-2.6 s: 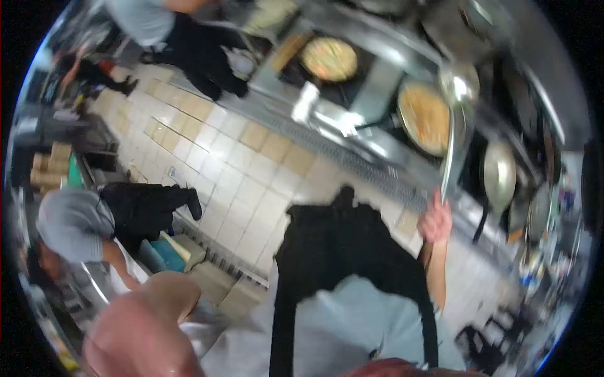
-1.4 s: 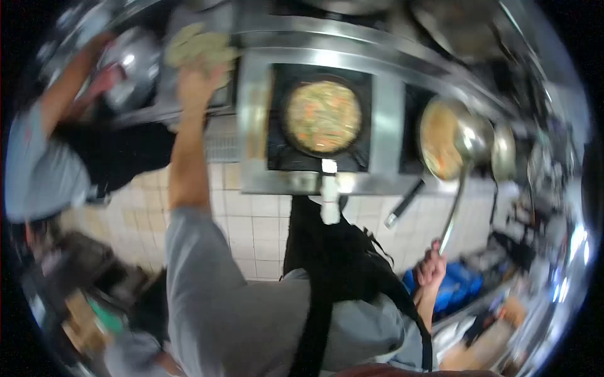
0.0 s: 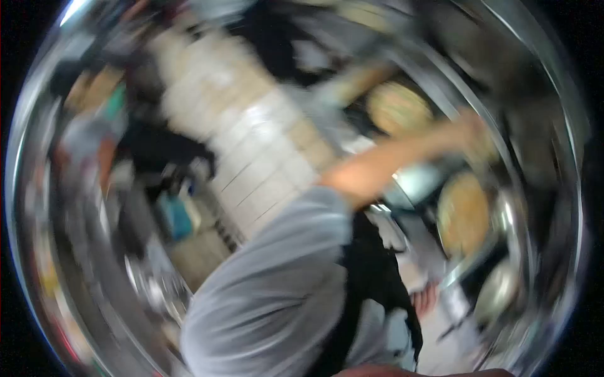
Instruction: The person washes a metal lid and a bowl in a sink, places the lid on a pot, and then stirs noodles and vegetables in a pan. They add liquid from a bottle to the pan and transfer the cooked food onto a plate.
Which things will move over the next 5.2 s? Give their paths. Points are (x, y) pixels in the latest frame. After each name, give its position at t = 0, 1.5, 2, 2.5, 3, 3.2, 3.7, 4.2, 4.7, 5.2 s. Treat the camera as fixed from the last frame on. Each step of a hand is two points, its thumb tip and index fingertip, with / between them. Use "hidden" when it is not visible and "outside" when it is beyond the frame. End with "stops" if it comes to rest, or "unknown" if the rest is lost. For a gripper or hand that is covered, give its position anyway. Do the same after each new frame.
long steel ladle with wooden grip: (462, 269) (469, 330) (474, 336) (471, 338) (468, 345) (467, 341) (469, 281) (477, 253) (498, 285) (489, 295)
pale green cloth: (481, 143) (426, 248) (512, 245) (485, 247) (459, 271) (462, 280) (460, 274) stops
stir-fried noodles with vegetables: (464, 215) (464, 215) (464, 215) (464, 215) (464, 215) (464, 215) (463, 224) (460, 220) (466, 230) (468, 229)
left hand: (480, 146)/(485, 135) (423, 260)/(437, 260) (510, 255)/(518, 250) (486, 259)/(492, 250) (457, 289)/(465, 284) (462, 297)/(476, 287) (399, 225)/(411, 208) (404, 207)/(417, 196) (402, 212)/(415, 201) (403, 220)/(416, 208)
right hand: (434, 293)/(433, 287) (422, 356)/(426, 355) (420, 355)/(423, 355) (427, 355)/(429, 354) (425, 365)/(427, 363) (426, 363)/(430, 359) (453, 319)/(466, 307) (467, 293)/(480, 274) (489, 333)/(500, 316) (490, 333)/(498, 313)

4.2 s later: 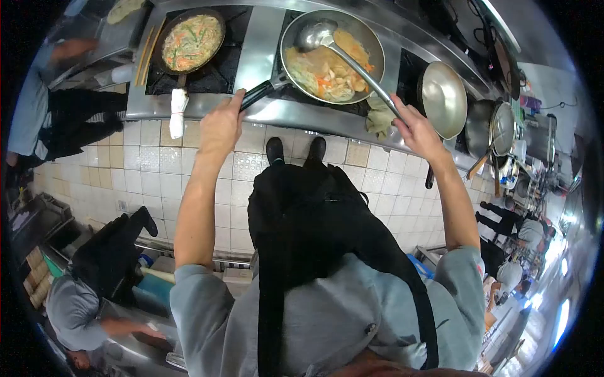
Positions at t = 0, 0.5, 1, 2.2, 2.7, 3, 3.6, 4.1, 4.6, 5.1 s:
long steel ladle with wooden grip: (368, 79) (426, 87) (427, 106) (414, 121) (372, 112) (383, 115) (357, 110) (389, 123) (383, 85) (418, 108)
gray frying pan with black handle: (332, 57) (332, 57) (333, 60) (331, 61) (335, 62) (335, 62) (334, 63) (344, 64) stops
left hand: (242, 113)/(243, 91) (245, 117)/(246, 97) (252, 122)/(252, 101) (298, 153)/(295, 148) (296, 157)/(287, 137) (295, 156)/(285, 134) (288, 155)/(281, 131) (354, 62)/(344, 35) (242, 335)/(396, 328) (300, 150)/(284, 122)
right hand: (400, 123)/(393, 95) (469, 142)/(464, 116) (472, 141)/(458, 115) (402, 185)/(407, 165) (372, 137)/(375, 120) (381, 150)/(384, 132) (363, 154)/(369, 134) (397, 186)/(389, 167) (394, 134)/(399, 110) (451, 167)/(452, 144)

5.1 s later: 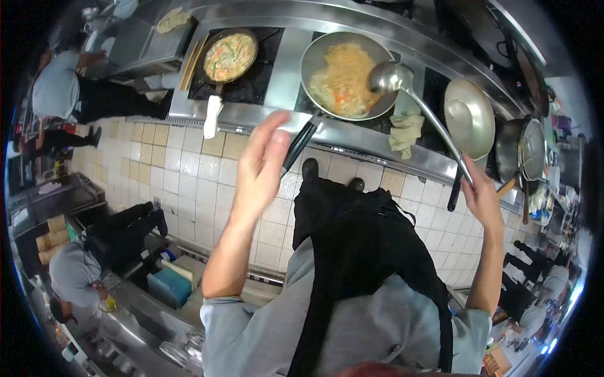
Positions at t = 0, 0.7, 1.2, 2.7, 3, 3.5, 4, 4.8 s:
long steel ladle with wooden grip: (430, 117) (419, 156) (456, 305) (444, 363) (444, 354) (435, 364) outside outside
gray frying pan with black handle: (349, 76) (360, 84) (435, 157) (472, 336) (467, 342) (458, 346) (431, 370) (430, 374)
stir-fried noodles with vegetables: (345, 80) (355, 86) (429, 162) (471, 335) (468, 338) (458, 343) (430, 368) outside
left hand: (287, 136)/(283, 117) (294, 165)/(292, 155) (289, 252)/(287, 221) (450, 333)/(452, 330) (450, 332)/(453, 328) (444, 344)/(445, 341) (424, 365)/(426, 362) (444, 360)/(444, 360)
right hand: (468, 180)/(467, 153) (403, 220)/(408, 203) (402, 331)/(411, 317) (430, 367)/(428, 366) (435, 357)/(434, 353) (427, 366)/(427, 362) outside outside

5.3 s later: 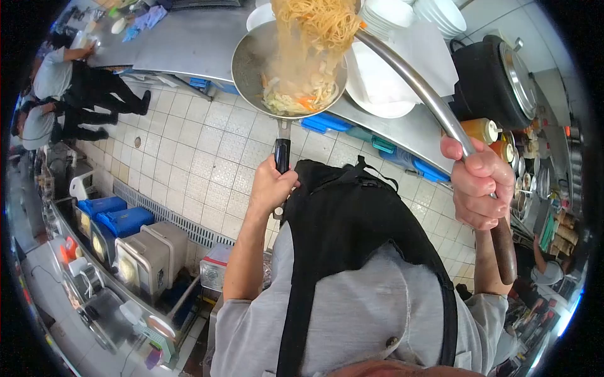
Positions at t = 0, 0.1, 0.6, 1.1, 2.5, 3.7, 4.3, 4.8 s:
long steel ladle with wooden grip: (420, 87) (421, 89) (413, 126) (459, 122) (417, 88) (361, 97) (338, 106) (353, 80)
gray frying pan with black handle: (289, 70) (291, 72) (311, 65) (336, 39) (322, 45) (276, 57) (277, 44) (286, 45)
stir-fried noodles with vegetables: (311, 28) (318, 27) (353, 58) (347, 55) (333, 57) (288, 78) (276, 64) (284, 45)
left hand: (292, 173)/(289, 170) (294, 175)/(291, 171) (305, 179)/(302, 174) (322, 145)/(319, 139) (305, 167)/(302, 162) (279, 160)/(276, 157) (268, 146)/(263, 145) (286, 145)/(283, 143)
right hand: (471, 158)/(458, 150) (470, 159)/(457, 152) (435, 174)/(429, 170) (470, 167)/(463, 160) (431, 145)/(432, 135) (382, 142)/(383, 140) (367, 139)/(364, 147) (380, 104)/(370, 107)

